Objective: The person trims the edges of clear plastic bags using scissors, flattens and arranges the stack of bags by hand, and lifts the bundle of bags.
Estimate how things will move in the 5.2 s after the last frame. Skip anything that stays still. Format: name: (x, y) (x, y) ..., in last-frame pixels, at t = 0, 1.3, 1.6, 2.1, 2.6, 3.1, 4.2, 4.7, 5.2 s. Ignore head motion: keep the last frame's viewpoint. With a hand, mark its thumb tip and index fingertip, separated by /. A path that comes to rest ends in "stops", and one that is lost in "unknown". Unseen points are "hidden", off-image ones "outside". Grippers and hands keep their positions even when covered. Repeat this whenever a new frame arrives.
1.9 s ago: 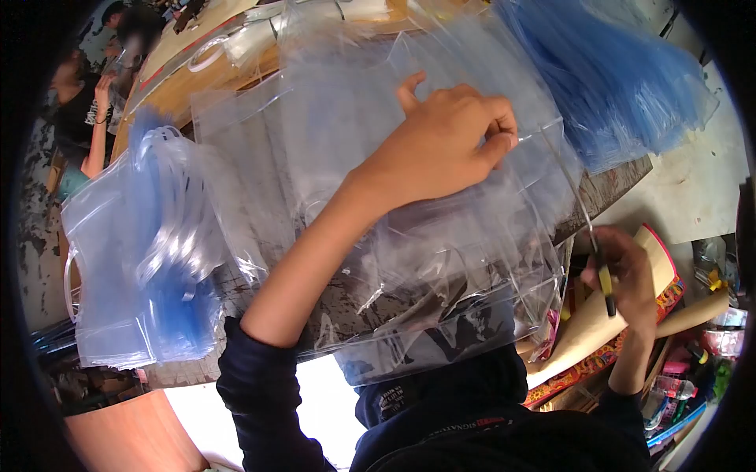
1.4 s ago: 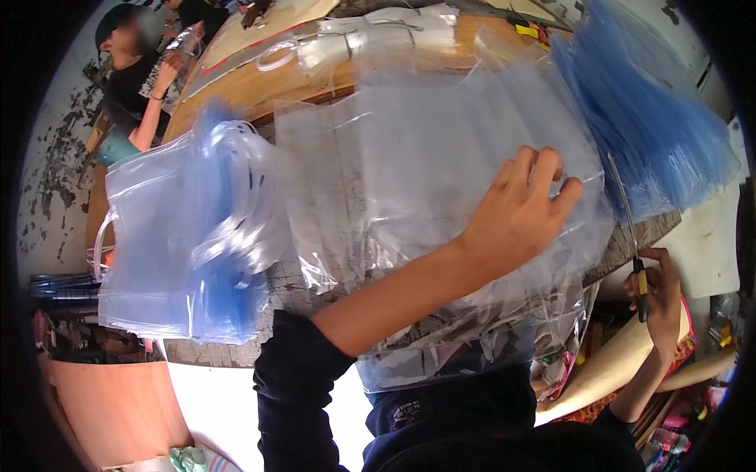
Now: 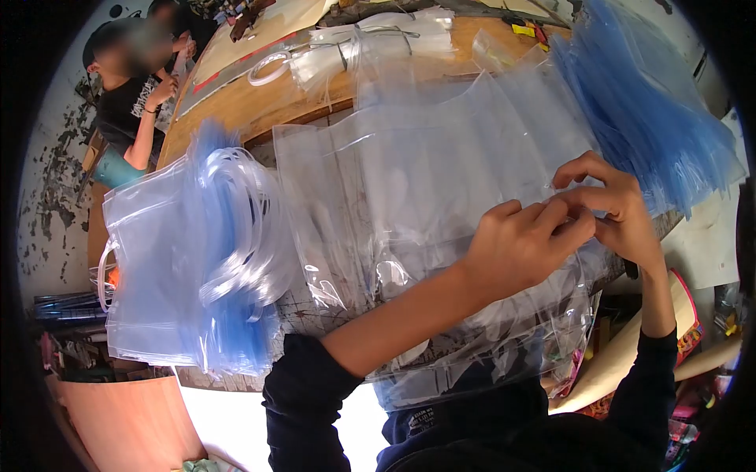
clear plastic bag: (437, 218) (446, 228) (448, 220) (447, 226) (439, 237) (439, 236) (438, 244) (470, 277) (481, 256)
left hand: (563, 229)/(575, 220) (567, 245)/(523, 179) (565, 240)/(532, 176) (565, 231)/(528, 165) (560, 224)/(508, 163) (557, 226)/(515, 159) (355, 387)/(320, 369) (440, 382)/(443, 377) (473, 373)/(476, 362)
right hand: (574, 221)/(561, 202) (547, 55)/(549, 42) (541, 12)/(541, 18) unknown

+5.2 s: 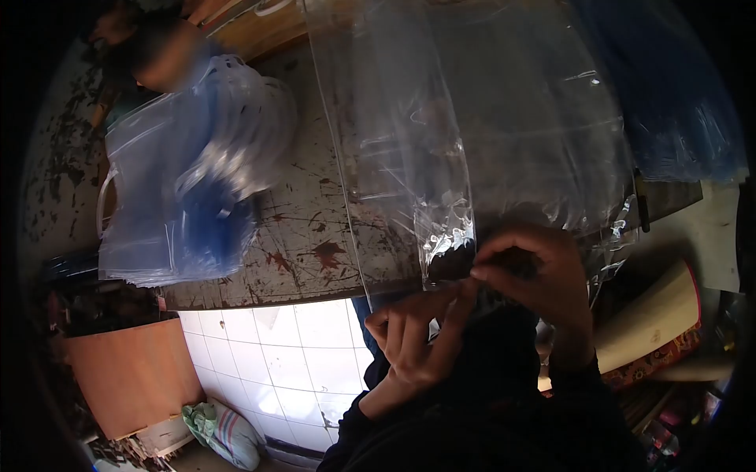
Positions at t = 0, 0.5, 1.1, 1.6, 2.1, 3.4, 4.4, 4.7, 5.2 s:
scissors with black and yellow handles: (640, 195) (640, 195) (640, 195) (640, 195) (640, 195) (647, 200) (518, 291) stops
clear plastic bag: (472, 159) (474, 162) (478, 165) (486, 173) (495, 164) (487, 126) (473, 127) stops
left hand: (458, 301)/(461, 286) (445, 316)/(419, 290) (378, 305)/(375, 290) (394, 331)/(368, 332) (429, 282)/(390, 266) (470, 204)/(466, 188) (468, 251)/(442, 105) stops
right hand: (477, 275)/(480, 259) (483, 263)/(481, 252) (489, 258)/(485, 248) (491, 327)/(500, 293) (531, 268)/(511, 274) (642, 221)/(649, 177) (486, 369)/(506, 321) (477, 362)/(506, 312) (473, 359)/(506, 314)

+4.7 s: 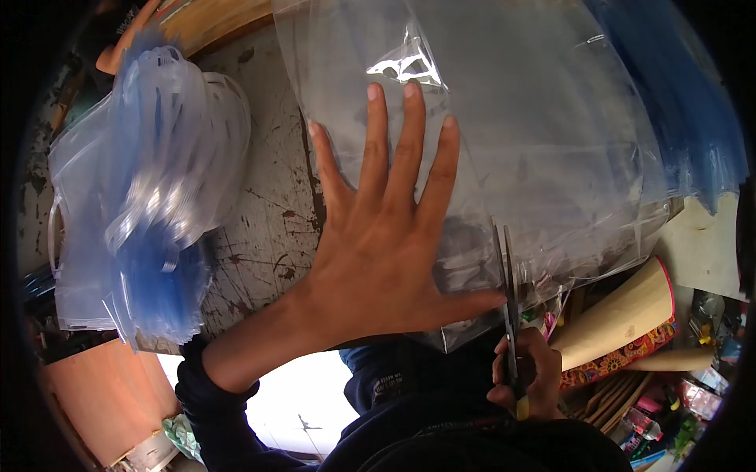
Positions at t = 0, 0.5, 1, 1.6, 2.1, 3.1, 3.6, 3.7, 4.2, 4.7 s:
scissors with black and yellow handles: (512, 324) (509, 323) (510, 322) (514, 322) (521, 327) (525, 308) (533, 316) (536, 319) (523, 347) (521, 347)
clear plastic bag: (484, 153) (481, 158) (478, 160) (477, 159) (475, 159) (477, 160) (478, 160) (476, 161) (495, 203) (487, 205)
right hand: (474, 402)/(500, 346) (469, 398)/(500, 348) (475, 390)/(506, 350) (476, 388)/(505, 351) (497, 400)/(516, 349) (492, 367)/(520, 329) (504, 379)/(532, 332) (506, 377)/(532, 334) (506, 402)/(524, 352) (499, 403)/(521, 357)

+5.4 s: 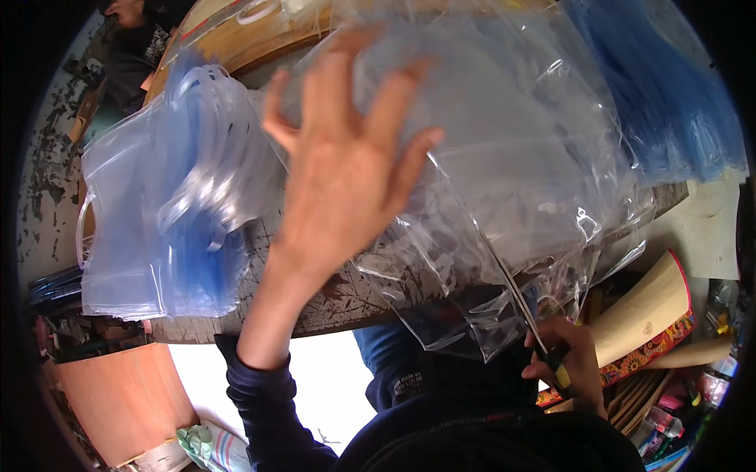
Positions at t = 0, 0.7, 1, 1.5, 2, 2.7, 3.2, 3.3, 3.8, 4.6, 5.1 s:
scissors with black and yellow handles: (526, 316) (569, 339) (574, 340) (575, 342) (565, 326) (565, 319) (566, 316) (571, 313) (574, 299) (612, 329) (576, 298)
clear plastic bag: (478, 189) (502, 208) (504, 210) (510, 211) (504, 206) (501, 205) (501, 206) (501, 205) (502, 205) (499, 209) (500, 197)
left hand: (420, 130)/(425, 74) (380, 91)/(337, 93) (382, 102)/(346, 102) (394, 114)/(362, 114) (402, 120)/(368, 125) (402, 117)/(370, 121) (401, 116)/(371, 123) (400, 116)/(370, 122) (401, 117)/(370, 121) (397, 116)/(369, 120) (392, 112)/(365, 120)
right hand: (514, 379)/(530, 342) (562, 395)/(572, 342) (570, 404)/(581, 346) (565, 406)/(579, 345) (555, 389)/(563, 335) (551, 379)/(562, 328) (554, 370)/(566, 321) (559, 376)/(570, 323) (557, 363)/(587, 305) (595, 387)/(625, 328) (559, 354)/(590, 304)

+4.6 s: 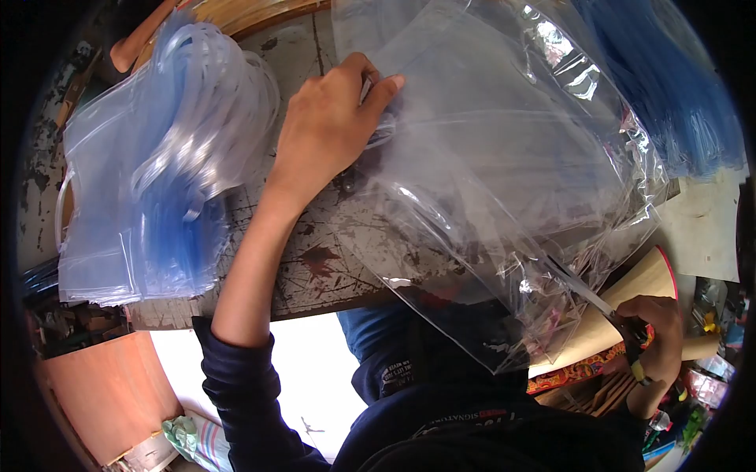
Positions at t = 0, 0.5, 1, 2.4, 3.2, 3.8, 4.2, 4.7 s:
scissors with black and yellow handles: (612, 314) (578, 281) (573, 279) (605, 299) (575, 271) (583, 270) (584, 271) (589, 263)
clear plastic bag: (502, 183) (503, 170) (506, 164) (506, 163) (506, 160) stops
left hand: (399, 81)/(367, 86) (393, 77)/(362, 86) (391, 76)/(362, 84) (389, 76)/(359, 88) (391, 66)/(356, 86) (407, 76)/(378, 97) stops
right hand: (595, 373)/(625, 313) (561, 339)/(592, 287) (561, 338)/(586, 285) (585, 346)/(617, 294) (569, 338)/(573, 278) (574, 335)/(579, 279) (576, 337)/(585, 284) (574, 333)/(603, 268)

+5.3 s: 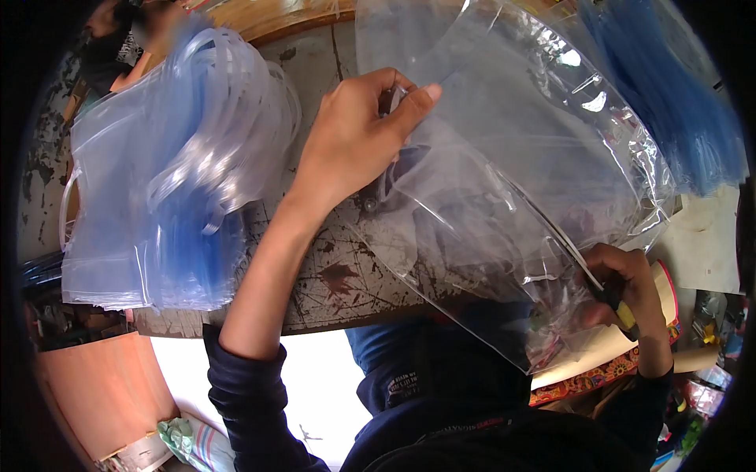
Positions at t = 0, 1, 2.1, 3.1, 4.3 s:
scissors with black and yellow handles: (584, 267) (588, 263) (573, 236) (562, 220) (675, 265)
clear plastic bag: (522, 186) (522, 184) (523, 177) (521, 172) (546, 187)
left hand: (436, 95)/(409, 116) (434, 92)/(411, 111) (435, 80)/(412, 127) (428, 73)/(416, 120) (348, 41)/(351, 59)
right hand: (574, 332)/(579, 272) (587, 342)/(589, 274) (569, 307)/(578, 253) (551, 286)/(568, 240) (683, 266)/(673, 252)

